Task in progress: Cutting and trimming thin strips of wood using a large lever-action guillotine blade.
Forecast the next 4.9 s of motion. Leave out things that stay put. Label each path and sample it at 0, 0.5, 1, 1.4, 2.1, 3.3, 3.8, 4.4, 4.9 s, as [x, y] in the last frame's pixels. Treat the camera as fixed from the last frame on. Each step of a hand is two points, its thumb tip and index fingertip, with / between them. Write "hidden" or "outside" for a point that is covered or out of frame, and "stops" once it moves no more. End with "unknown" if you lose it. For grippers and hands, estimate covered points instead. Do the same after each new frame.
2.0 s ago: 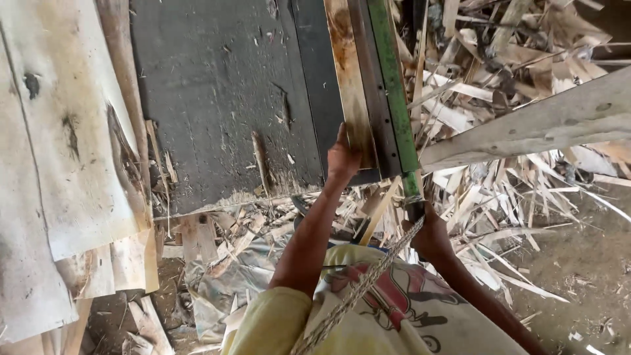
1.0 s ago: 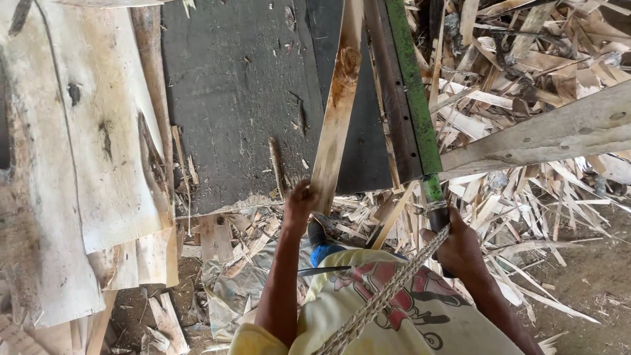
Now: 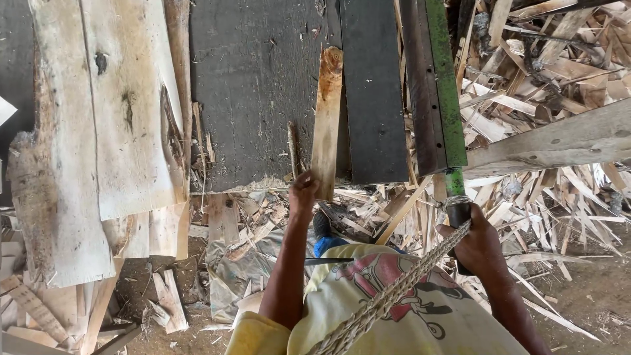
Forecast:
narrow wood strip with brown knot: [326, 123] [325, 143] [330, 115] [332, 124] [212, 96] hidden hidden hidden hidden
green guillotine lever blade: [437, 94] [435, 108] [445, 111] [427, 104] [439, 82] [458, 104] stops
left hand: [316, 182]/[314, 171] [255, 164]/[267, 163] [265, 111]/[277, 106] [267, 130]/[277, 126] [223, 160]/[243, 159] [358, 237]/[354, 226] [360, 254]/[351, 239] [369, 252]/[359, 236] [287, 245]/[279, 233]
right hand: [439, 228]/[462, 209] [446, 231]/[463, 208] [455, 231]/[474, 213] [427, 230]/[441, 219] [449, 222]/[456, 216] [426, 239]/[419, 235] [400, 223]/[404, 219] [446, 182]/[450, 175] [360, 234]/[357, 224]

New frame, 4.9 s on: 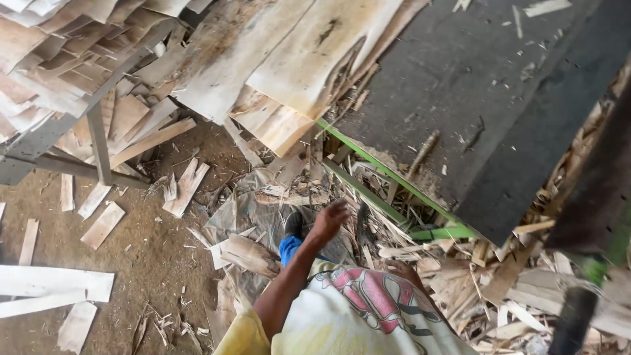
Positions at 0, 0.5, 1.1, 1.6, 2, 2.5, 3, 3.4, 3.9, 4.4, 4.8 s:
long pale veneer piece: [242, 49] [242, 49] [264, 11] [281, 14] [359, 54] [357, 65] [368, 93] [346, 77] [410, 110] [430, 141] [436, 153]
left hand: [349, 213]/[346, 201] [227, 133]/[228, 137] [229, 110]/[234, 113] [261, 134]/[264, 141] [280, 100]/[272, 73] [276, 88]/[260, 69] [277, 90]/[263, 71] [276, 90]/[261, 72] [277, 91]/[262, 73] [314, 135]/[318, 123] [392, 198]/[398, 196]
right hand: [391, 264]/[392, 256] [332, 219]/[333, 213] [287, 124]/[288, 123] [279, 89]/[291, 86] [367, 134]/[350, 134] [380, 160]/[359, 160] [370, 205]/[402, 217] [344, 180]/[371, 192] [415, 222]/[445, 240] [371, 250]/[372, 240] [381, 266]/[404, 276]

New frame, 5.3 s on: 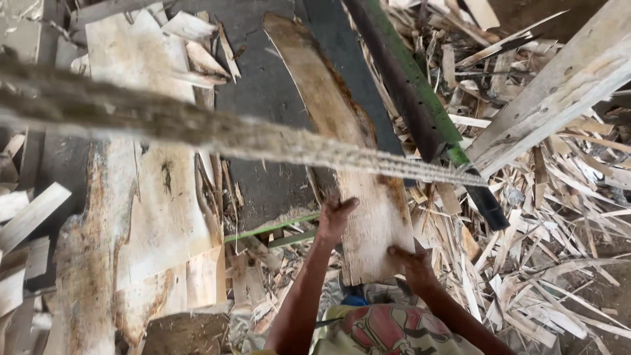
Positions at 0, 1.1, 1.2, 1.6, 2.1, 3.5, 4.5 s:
green guillotine lever blade: [414, 94] [400, 88] [404, 86] [401, 92] [404, 102] [402, 96] [410, 96]
long pale veneer piece: [350, 143] [358, 118] [362, 114] [363, 111] [366, 121] [332, 103] [359, 120]
left hand: [350, 201]/[349, 206] [383, 206]/[362, 189] [386, 198]/[365, 182] [382, 177]/[362, 163] [379, 178]/[362, 159] [350, 176]/[343, 160] [378, 206]/[360, 185]
right hand: [397, 251]/[394, 247] [457, 202]/[454, 183] [453, 206]/[455, 182] [448, 205]/[453, 183] [450, 203]/[451, 182] [451, 208]/[458, 193] [453, 205]/[456, 189]

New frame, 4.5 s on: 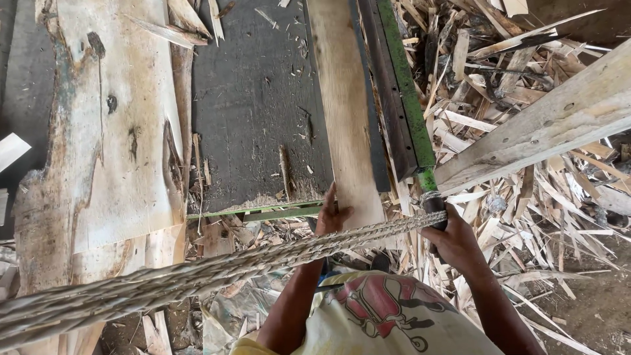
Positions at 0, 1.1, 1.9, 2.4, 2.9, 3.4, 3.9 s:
green guillotine lever blade: [400, 99] [399, 102] [399, 122] [391, 119] [389, 93] [395, 89] [392, 89]
long pale veneer piece: [345, 113] [356, 116] [356, 130] [344, 118] [327, 109] [280, 109] [280, 109]
left hand: [350, 209]/[337, 183] [362, 197]/[345, 168] [359, 188]/[342, 161] [343, 177]/[329, 151] [325, 189]/[323, 175] [268, 184]/[241, 172] [279, 170]/[270, 151]
right hand: [421, 230]/[430, 210] [426, 223]/[432, 200] [422, 222]/[436, 199] [412, 225]/[424, 200] [421, 224]/[426, 203] [416, 214]/[433, 197] [407, 242]/[411, 238]

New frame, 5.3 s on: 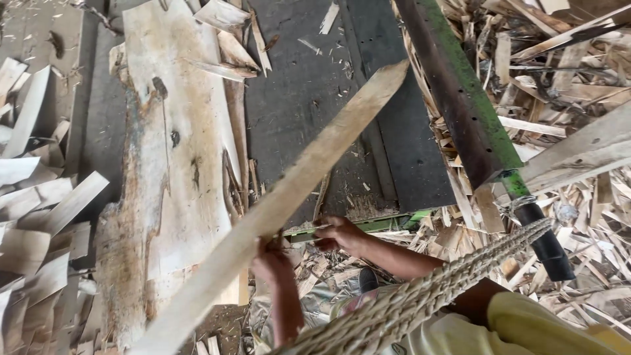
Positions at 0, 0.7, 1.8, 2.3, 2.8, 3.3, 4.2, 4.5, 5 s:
green guillotine lever blade: [461, 99] [457, 101] [457, 118] [446, 114] [467, 98] [478, 94] [471, 104] [471, 104] hidden
long pale veneer piece: [281, 202] [240, 181] [266, 167] [257, 171] [241, 188] [240, 225] [294, 166] [307, 179] [250, 188]
left hand: [257, 239]/[262, 230] [255, 165]/[262, 169] [287, 170]/[270, 169] [289, 169]/[281, 169] [273, 189]/[263, 183] [301, 211]/[292, 207] [354, 198]/[346, 192] [348, 206]/[337, 197] [301, 242]/[287, 228]
right hand: [318, 231]/[316, 227] [549, 207]/[510, 202] [490, 227]/[499, 201] [476, 224]/[484, 210] [490, 223]/[502, 204] [522, 212]/[501, 190] [454, 223]/[449, 221] [429, 237]/[422, 224] [376, 258]/[372, 255]

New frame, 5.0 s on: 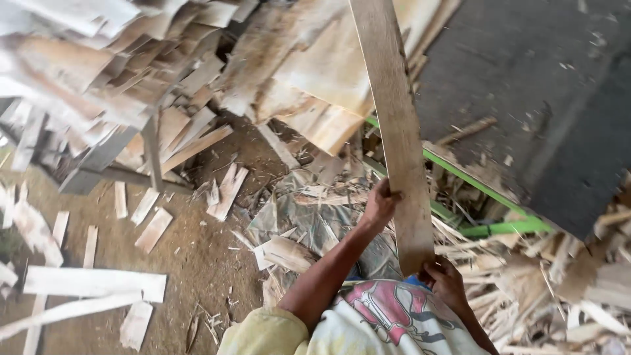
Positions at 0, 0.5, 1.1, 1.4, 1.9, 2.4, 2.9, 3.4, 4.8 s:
long pale veneer piece: [394, 118] [334, 94] [189, 29] [103, 3] [103, 3] [103, 3] [103, 3] [103, 3] hidden
ragged veneer sheet with dark bark stains: [261, 49] [261, 49] [261, 49] [261, 49] [261, 49] [290, 27] [281, 25] [287, 20] [354, 75]
left hand: [400, 196]/[401, 176] [368, 162]/[364, 147] [195, 31]/[191, 38] [265, 102]/[253, 94] [275, 93]/[250, 84] [244, 104]/[242, 105] [249, 114]/[242, 100] [247, 113]/[244, 104] [334, 75]/[328, 69]
right hand: [428, 263]/[425, 258] [415, 220]/[413, 212] [246, 32]/[246, 15] [278, 108]/[275, 89] [361, 142]/[371, 135] [331, 141]/[338, 133] [288, 127]/[294, 120] [279, 105]/[291, 113] [380, 188]/[391, 185]

